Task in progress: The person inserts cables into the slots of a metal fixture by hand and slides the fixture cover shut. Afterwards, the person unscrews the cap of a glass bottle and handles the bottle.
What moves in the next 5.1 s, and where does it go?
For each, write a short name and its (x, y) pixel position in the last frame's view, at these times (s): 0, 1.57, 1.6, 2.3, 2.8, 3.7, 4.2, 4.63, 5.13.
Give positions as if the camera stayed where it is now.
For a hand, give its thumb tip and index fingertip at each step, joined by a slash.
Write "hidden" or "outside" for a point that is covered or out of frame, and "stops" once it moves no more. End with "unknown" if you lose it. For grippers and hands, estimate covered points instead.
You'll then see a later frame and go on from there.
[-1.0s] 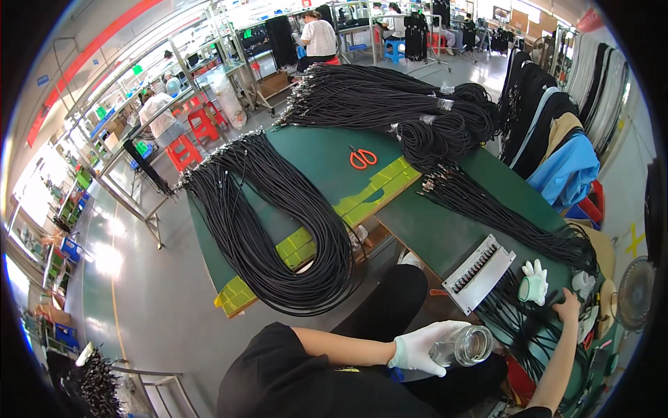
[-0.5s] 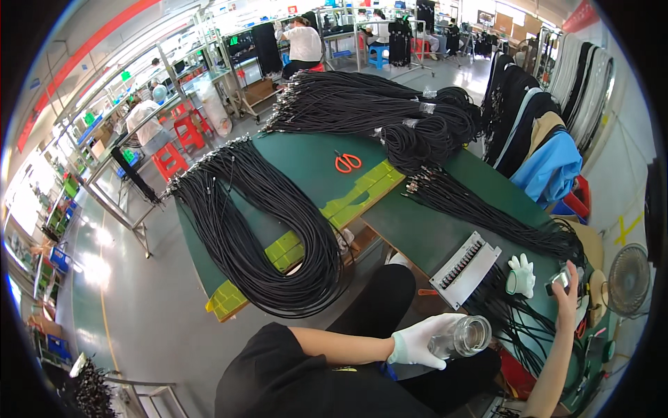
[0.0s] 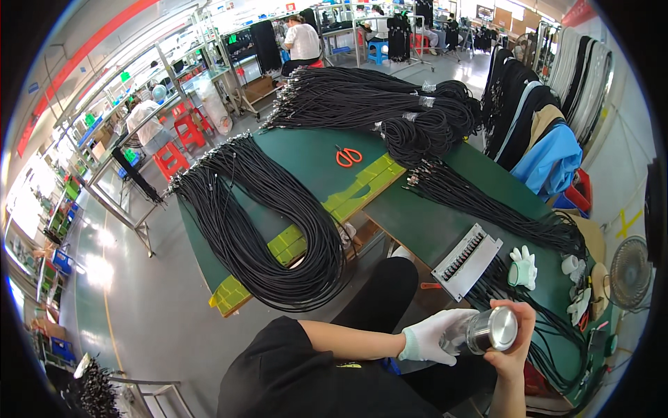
clear glass bottle: (467, 334) hidden hidden (610, 357) (610, 356) (500, 379) (425, 377) (413, 379) (414, 373)
round silver metal bottle cap: (495, 329) hidden hidden hidden hidden (523, 383) (447, 386) (429, 391) (428, 384)
left hand: (451, 361)/(475, 310) (453, 399)/(477, 392) (452, 401)/(475, 395) (450, 407)/(459, 416) (452, 412)/(466, 414) (480, 406)/(516, 345) (413, 395)/(443, 361) (403, 393)/(434, 366) (405, 387)/(431, 362)

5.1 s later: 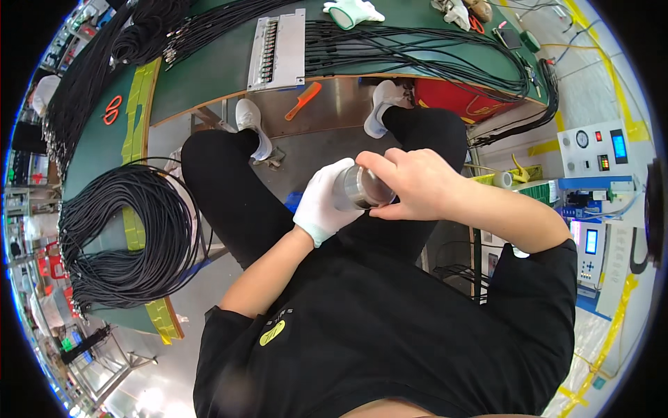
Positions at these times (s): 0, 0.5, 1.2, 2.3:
clear glass bottle: (350, 188) (343, 143) hidden hidden
round silver metal bottle cap: (371, 184) (356, 131) hidden hidden
left hand: (361, 208)/(352, 163) (356, 162)/(331, 124) (338, 170)/(315, 147) (339, 179)/(330, 163)
right hand: (378, 210)/(360, 161) (345, 152)/(354, 128) (319, 164)/(325, 156) (495, 32)/(515, 47)

